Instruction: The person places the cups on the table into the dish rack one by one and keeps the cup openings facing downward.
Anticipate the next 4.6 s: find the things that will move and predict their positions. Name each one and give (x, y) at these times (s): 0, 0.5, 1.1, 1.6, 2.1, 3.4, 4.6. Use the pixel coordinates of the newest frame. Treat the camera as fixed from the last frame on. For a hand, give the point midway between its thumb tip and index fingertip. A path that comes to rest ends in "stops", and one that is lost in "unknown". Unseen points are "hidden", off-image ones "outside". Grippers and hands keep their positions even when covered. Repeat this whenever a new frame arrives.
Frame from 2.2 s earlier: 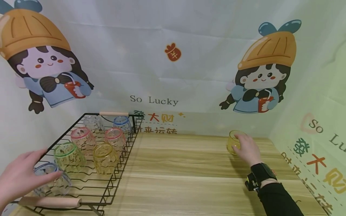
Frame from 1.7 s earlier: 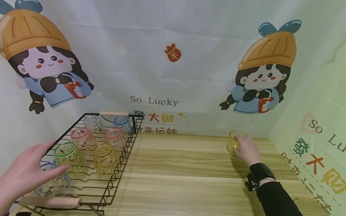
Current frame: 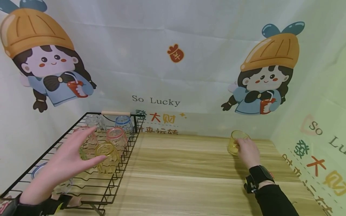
smooth yellow glass cup: (236, 143) (230, 143) (222, 137) (214, 135) (206, 134) (188, 134) (177, 140)
left hand: (103, 138) (110, 136) (119, 135) (126, 135) (135, 134) (156, 135) (167, 139)
right hand: (228, 141) (222, 143) (215, 139) (208, 139) (202, 140) (191, 144) (182, 150)

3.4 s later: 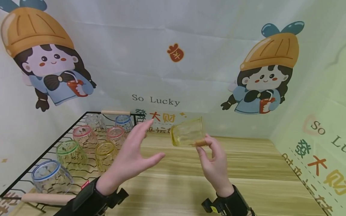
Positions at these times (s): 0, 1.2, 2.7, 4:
smooth yellow glass cup: (188, 133) (177, 139) (143, 146) (102, 163)
left hand: (156, 134) (166, 138) (136, 141) (103, 154)
right hand: (190, 143) (182, 149) (196, 149) (201, 151)

